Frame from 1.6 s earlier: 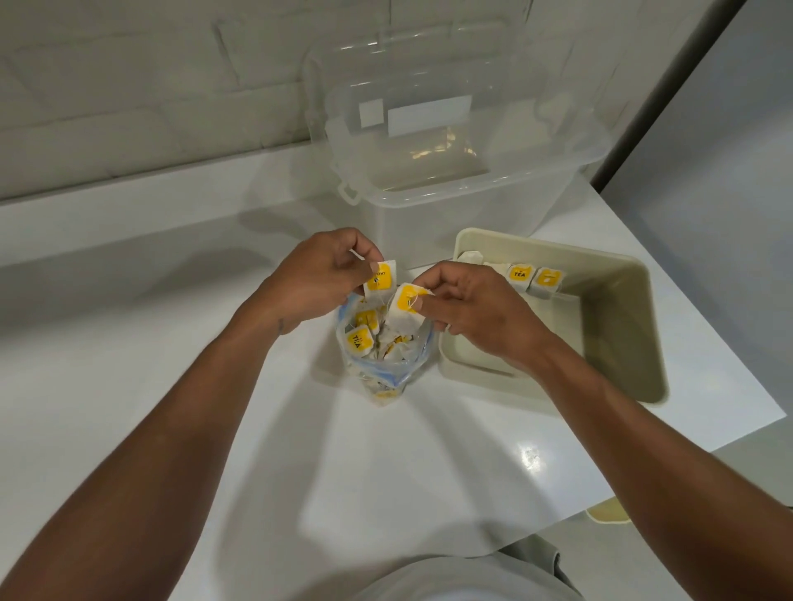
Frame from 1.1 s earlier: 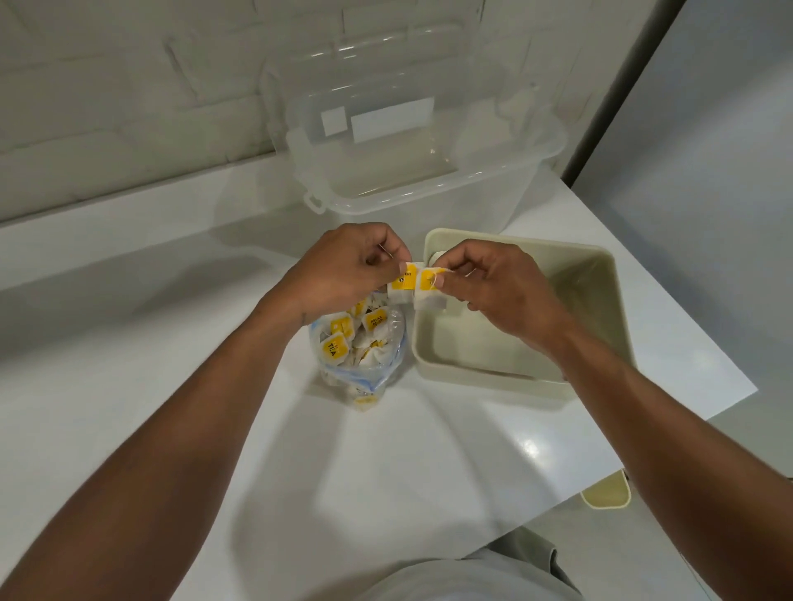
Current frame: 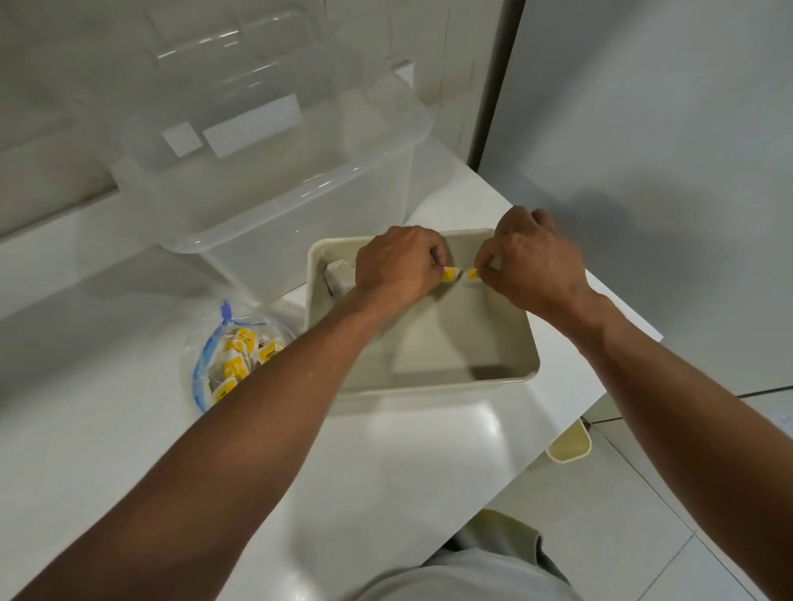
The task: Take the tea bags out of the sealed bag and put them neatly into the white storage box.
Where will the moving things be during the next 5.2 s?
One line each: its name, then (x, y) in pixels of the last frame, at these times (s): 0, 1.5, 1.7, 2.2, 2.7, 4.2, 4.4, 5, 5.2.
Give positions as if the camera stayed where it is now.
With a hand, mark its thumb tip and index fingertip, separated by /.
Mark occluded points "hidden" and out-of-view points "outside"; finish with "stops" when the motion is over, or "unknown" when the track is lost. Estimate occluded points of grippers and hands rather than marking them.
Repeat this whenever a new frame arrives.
tea bag with yellow tag: (451, 276) (445, 259) stops
tea bag with yellow tag: (472, 276) (466, 256) (466, 256) (470, 255) (472, 260) stops
left hand: (436, 267)/(441, 263) (436, 299)/(431, 282) (447, 302)/(446, 294) (463, 290)/(469, 255) (468, 291)/(481, 253) (246, 387)/(243, 360) (262, 395)/(249, 388) (224, 365)/(226, 363) (224, 358)/(222, 346)
right hand: (487, 264)/(483, 266) (490, 249)/(497, 245) (494, 252)/(501, 254) (489, 248)/(469, 242) (494, 238)/(471, 242) (278, 373)/(274, 368) (273, 381)/(266, 375) (260, 386)/(253, 358) (237, 401)/(235, 343)

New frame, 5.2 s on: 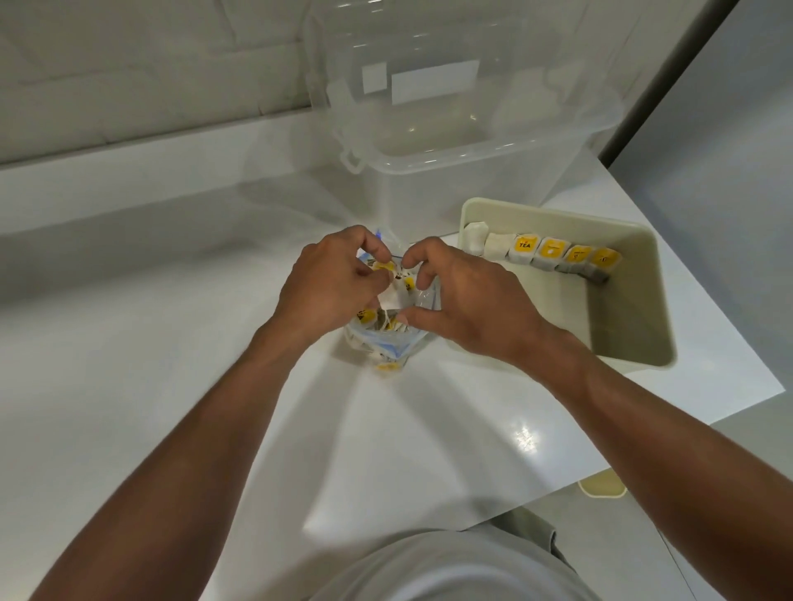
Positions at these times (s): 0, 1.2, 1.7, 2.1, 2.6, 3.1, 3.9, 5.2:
tea bag with yellow tag: (393, 290) (444, 266) (433, 269) (414, 282) (425, 268) (483, 260) (531, 256) (508, 247)
tea bag with yellow tag: hidden (406, 294) (378, 267) (379, 253) (395, 258) (463, 242) (491, 245) (485, 240)
left hand: (389, 273)/(391, 262) (401, 289)/(402, 287) (402, 249)/(380, 260) (382, 272)/(387, 228) (391, 269)/(411, 242) (467, 254)/(473, 239) (466, 222)/(477, 221) (501, 276)/(501, 281)
right hand: (398, 311)/(405, 262) (427, 275)/(439, 266) (430, 271)/(426, 260) (413, 283)/(418, 277) (424, 268)/(431, 261) (479, 255)/(479, 259) (528, 262)/(532, 255) (511, 260)/(527, 268)

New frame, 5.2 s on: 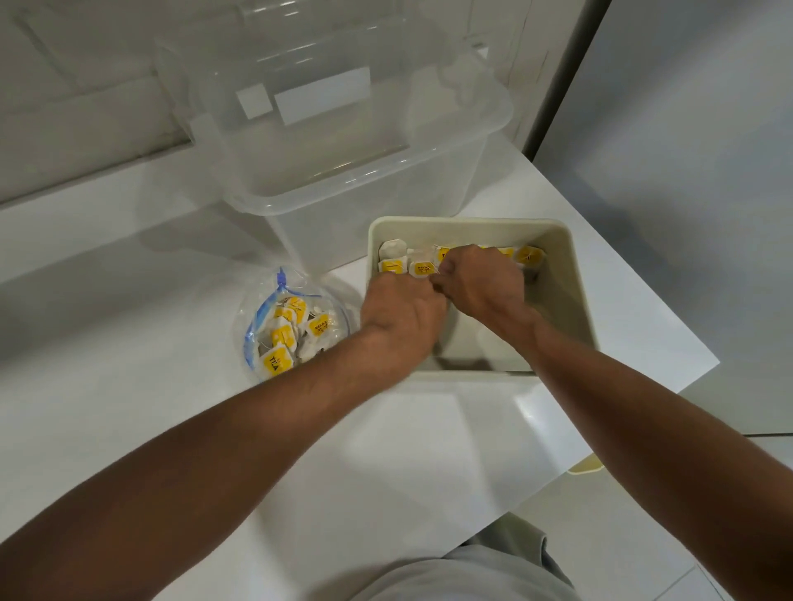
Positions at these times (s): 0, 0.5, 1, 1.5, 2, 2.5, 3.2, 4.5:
tea bag with yellow tag: (318, 328) (318, 328) (318, 328) (318, 328) (318, 328) (318, 328) (307, 324) (317, 299)
left hand: (419, 298)/(422, 302) (412, 311)/(421, 287) (419, 311)/(420, 293) (434, 313)/(437, 271) (284, 316)/(297, 301) (297, 330)/(300, 312) (297, 316)/(296, 311) (274, 313)/(271, 310)
right hand: (434, 274)/(453, 279) (420, 259)/(444, 291) (442, 285)/(422, 268) (437, 284)/(428, 270) (419, 299)/(423, 308) (318, 327)/(304, 321) (305, 313)/(311, 308) (315, 287)/(320, 289)

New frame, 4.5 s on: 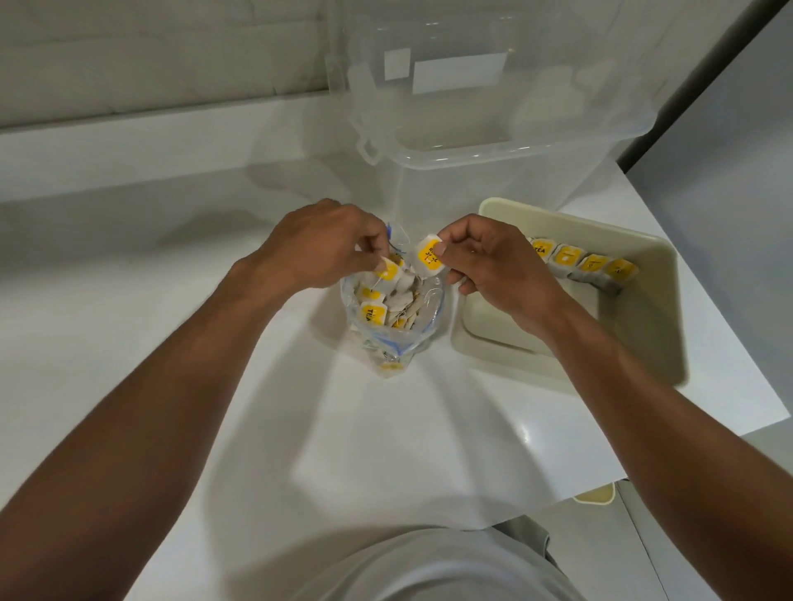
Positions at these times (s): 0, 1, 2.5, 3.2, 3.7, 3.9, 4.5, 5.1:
tea bag with yellow tag: (429, 257) (444, 265) (568, 292) (566, 264) (565, 271) (565, 275) (569, 269) (569, 268)
tea bag with yellow tag: (385, 274) (407, 240) (534, 282) (538, 260) (545, 260) (539, 262) stops
left hand: (384, 261)/(382, 258) (402, 224)/(406, 227) (540, 258)/(540, 257) (537, 248)/(530, 238) (538, 255)/(535, 247) (528, 290)/(527, 278) (534, 289)/(544, 261) (540, 284)/(542, 257)
right hand: (437, 244)/(437, 248) (446, 246)/(448, 251) (583, 284)/(583, 283) (593, 256)/(589, 252) (579, 270)/(587, 273) (570, 292)/(565, 284) (577, 283)/(564, 266) (575, 275)/(569, 272)

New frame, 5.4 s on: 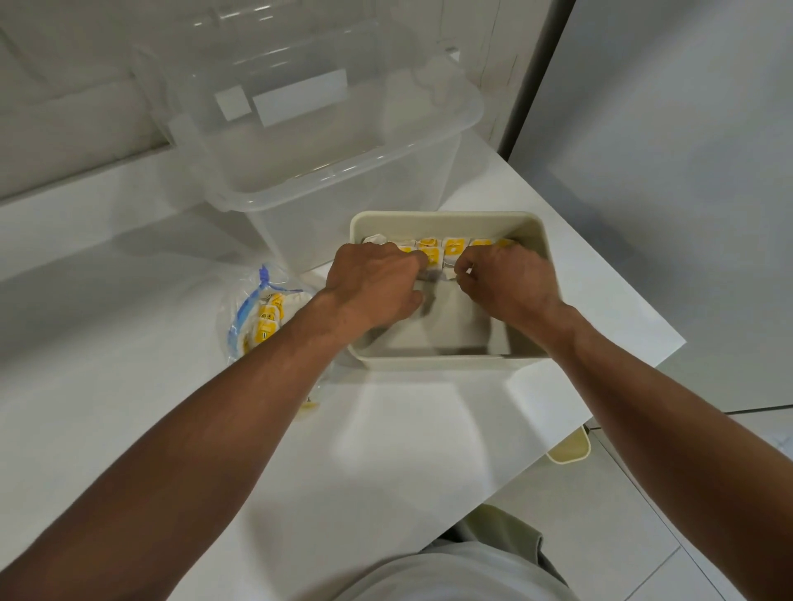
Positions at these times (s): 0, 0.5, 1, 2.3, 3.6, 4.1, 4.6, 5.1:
white tea bag: hidden hidden hidden hidden (288, 302) (302, 305) (322, 273) (330, 288)
tea bag with yellow tag: hidden hidden hidden (263, 365) (263, 365) (272, 367) (272, 301) (297, 301)
left hand: (425, 283)/(419, 259) (375, 262)/(368, 247) (416, 285)/(422, 264) (276, 294)/(290, 276) (278, 303)/(280, 304) (277, 344)/(272, 347) (268, 290)/(278, 283) (307, 279)/(299, 275)
right hand: (462, 267)/(462, 268) (469, 258)/(470, 265) (457, 250)/(455, 247) (329, 298)/(324, 291) (287, 305)/(296, 301) (305, 303)/(304, 302) (323, 273)/(323, 271) (329, 285)/(323, 291)

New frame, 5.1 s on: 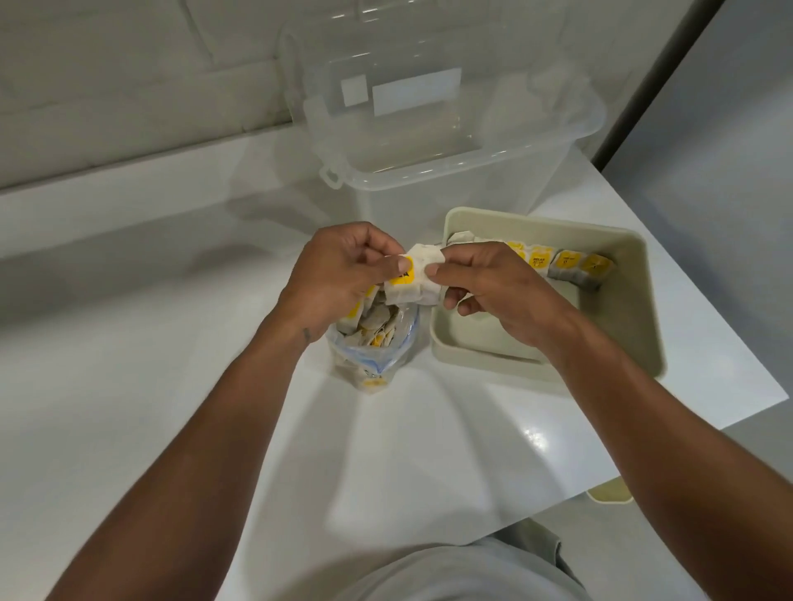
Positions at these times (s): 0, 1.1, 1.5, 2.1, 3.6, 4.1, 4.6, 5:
white tea bag: (428, 273) (594, 272) (602, 264) hidden (603, 267) (608, 267) stops
tea bag with yellow tag: (400, 279) (526, 267) (556, 266) (575, 272) (570, 266) (575, 269) stops
left hand: (409, 260)/(402, 255) (512, 252)/(521, 253) (544, 249)/(554, 251) (566, 258)/(574, 252) (558, 296)/(558, 273) (559, 300)/(557, 280) (569, 294)/(572, 274) (586, 313)/(593, 284)
right hand: (426, 269)/(420, 275) (617, 262)/(605, 257) (631, 247)/(625, 248) (638, 255)/(621, 267) (588, 294)/(585, 294) (590, 290)/(582, 294) (609, 293)/(597, 294) (666, 245)/(641, 229)

